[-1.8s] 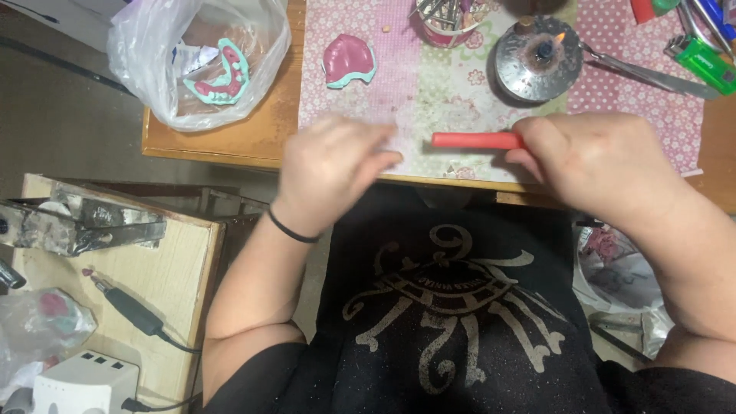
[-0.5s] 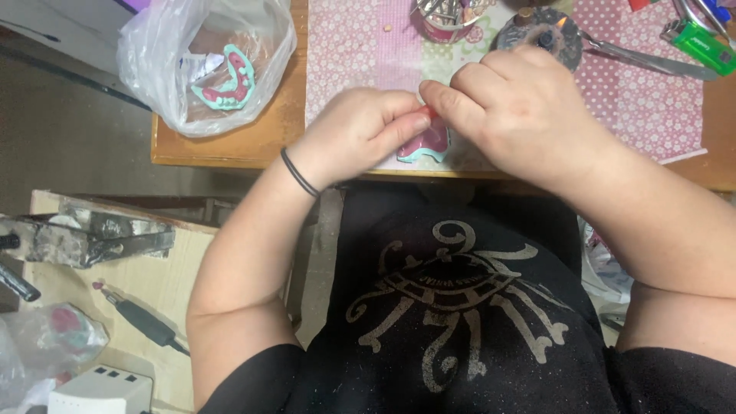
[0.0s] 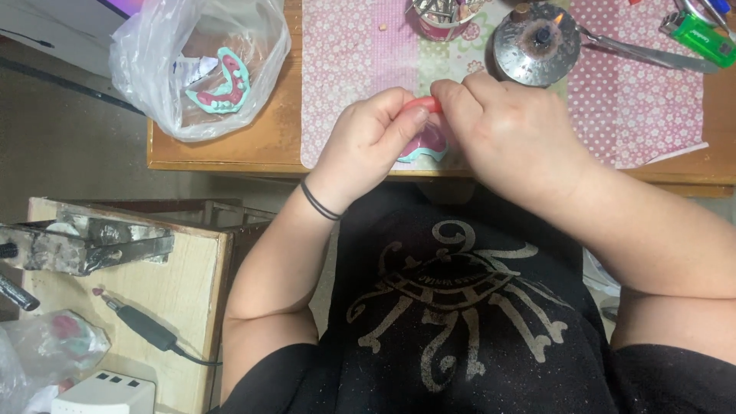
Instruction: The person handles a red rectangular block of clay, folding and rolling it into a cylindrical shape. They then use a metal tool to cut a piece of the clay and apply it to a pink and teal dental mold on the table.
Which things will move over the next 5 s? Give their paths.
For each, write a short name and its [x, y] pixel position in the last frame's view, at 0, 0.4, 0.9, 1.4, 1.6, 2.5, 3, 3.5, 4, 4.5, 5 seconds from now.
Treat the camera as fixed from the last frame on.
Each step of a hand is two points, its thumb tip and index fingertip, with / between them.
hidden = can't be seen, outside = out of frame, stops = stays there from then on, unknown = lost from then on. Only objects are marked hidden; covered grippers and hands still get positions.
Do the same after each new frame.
red clay roll: [424, 103] [432, 111] [424, 109] [415, 115] [416, 116] [417, 115] [421, 114] [420, 113] [423, 112] [423, 110] [432, 111]
left hand: [428, 109]/[430, 131] [424, 111]/[442, 121] [403, 103]/[423, 106] [410, 160]/[414, 101] [411, 165]/[413, 102] [419, 158]/[407, 109] [422, 160]/[414, 98] [420, 155]/[408, 102] [425, 152]/[411, 95] [423, 149]/[406, 97] [431, 148]/[420, 96]
right hand: [440, 109]/[444, 87] [441, 120]/[443, 95] [439, 124]/[444, 109] [433, 122]/[441, 112] [430, 121]/[440, 113] [424, 113]/[441, 122] [433, 120]/[443, 109] [428, 116]/[451, 123] [441, 133]/[447, 108] [434, 119]/[459, 129] [450, 135]/[442, 104]

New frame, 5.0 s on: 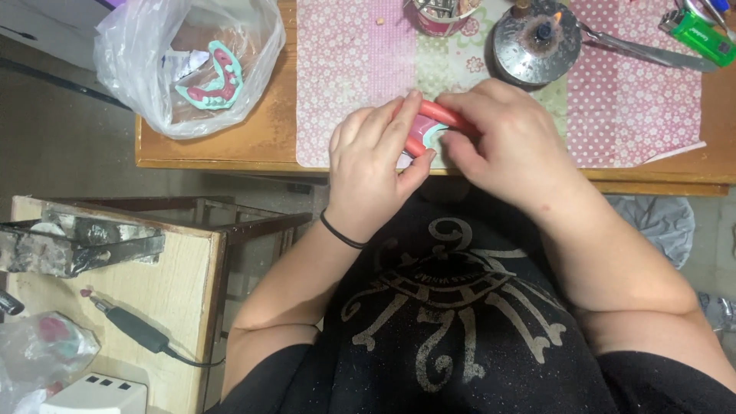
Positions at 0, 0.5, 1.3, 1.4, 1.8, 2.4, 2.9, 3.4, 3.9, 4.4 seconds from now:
red clay roll: [429, 110] [429, 108] [508, 151] [517, 127] [494, 117] [494, 116] [495, 117] [496, 113] [459, 109] [515, 142]
pink and teal dental mold: [424, 130] [424, 129] [353, 91] stops
flat metal scalpel: [651, 54] [651, 54] [651, 54] [651, 54] [665, 42] [638, 129] [536, 135] [544, 129] [621, 121] outside
left hand: [428, 147]/[417, 95] [433, 146]/[415, 95] [514, 142]/[520, 123] [512, 141]/[513, 121] [502, 133]/[476, 124] [501, 126]/[484, 125] [504, 121]/[477, 128] [491, 129]/[481, 120] [489, 122]/[480, 103] [552, 161]/[542, 139]
right hand: [447, 135]/[439, 103] [455, 116]/[455, 113] [542, 129]/[540, 123] [597, 104]/[589, 90] [703, 71]/[700, 53] [634, 136]/[638, 111] [538, 157]/[529, 139] [541, 156]/[533, 150] [617, 126]/[621, 121] [542, 168]/[552, 127]

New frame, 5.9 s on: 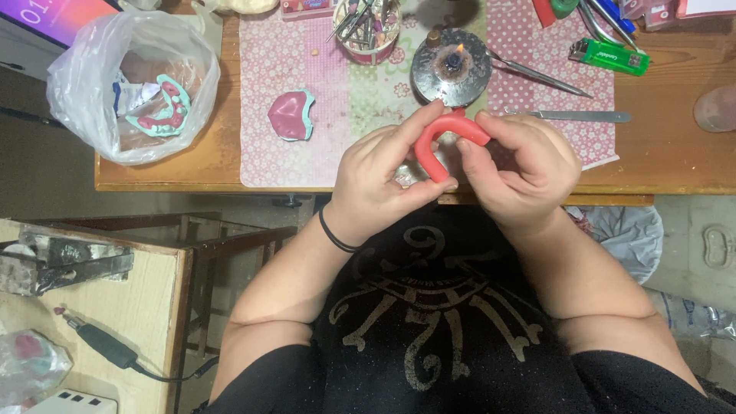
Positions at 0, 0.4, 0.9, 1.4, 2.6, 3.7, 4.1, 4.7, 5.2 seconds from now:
red clay roll: [439, 127] [438, 125] [451, 59] [507, 27] [436, 33] [487, 31] [434, 59] [356, 107] [356, 105]
pink and teal dental mold: [292, 115] [292, 115] [292, 115] [292, 115] [292, 115] [302, 114] [357, 131] stops
left hand: [456, 182]/[434, 108] [454, 178]/[433, 105] [430, 166]/[400, 68] [411, 134]/[399, 77] [427, 76]/[427, 46] [331, 136]/[272, 73] [363, 167]/[340, 74] [366, 152]/[345, 101] [361, 149]/[346, 101]
right hand: [458, 135]/[478, 118] [452, 137]/[481, 107] [460, 109]/[479, 98] [495, 70]/[510, 86] [475, 75]/[488, 67] [487, 76]/[504, 83] [453, 96]/[465, 105] [373, 132]/[384, 136] [369, 126]/[369, 125]

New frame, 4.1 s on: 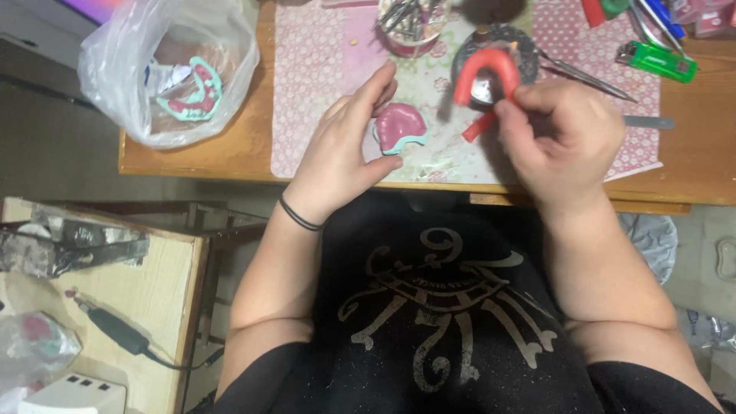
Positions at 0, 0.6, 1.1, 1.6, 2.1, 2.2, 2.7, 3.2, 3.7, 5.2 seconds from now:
red clay roll: [489, 58] [399, 103] [399, 101] [397, 104] [403, 107] [404, 107] [404, 108] [401, 107] [400, 108] [372, 113]
left hand: [401, 165]/[390, 68] [404, 150]/[388, 96] [399, 146]/[389, 97] [398, 149]/[393, 94] [392, 145]/[398, 95] [392, 146]/[397, 96] [395, 145]/[399, 96] [394, 144]/[399, 99] [395, 145]/[397, 100] [387, 146]/[382, 123]
right hand: [505, 96]/[517, 106] [415, 129]/[427, 134] [413, 123]/[413, 122] [414, 124]/[417, 126] [408, 119]/[430, 124] [408, 109]/[433, 124] [407, 108]/[431, 123] [411, 130]/[432, 128] [410, 119]/[433, 131] [394, 144]/[402, 131]

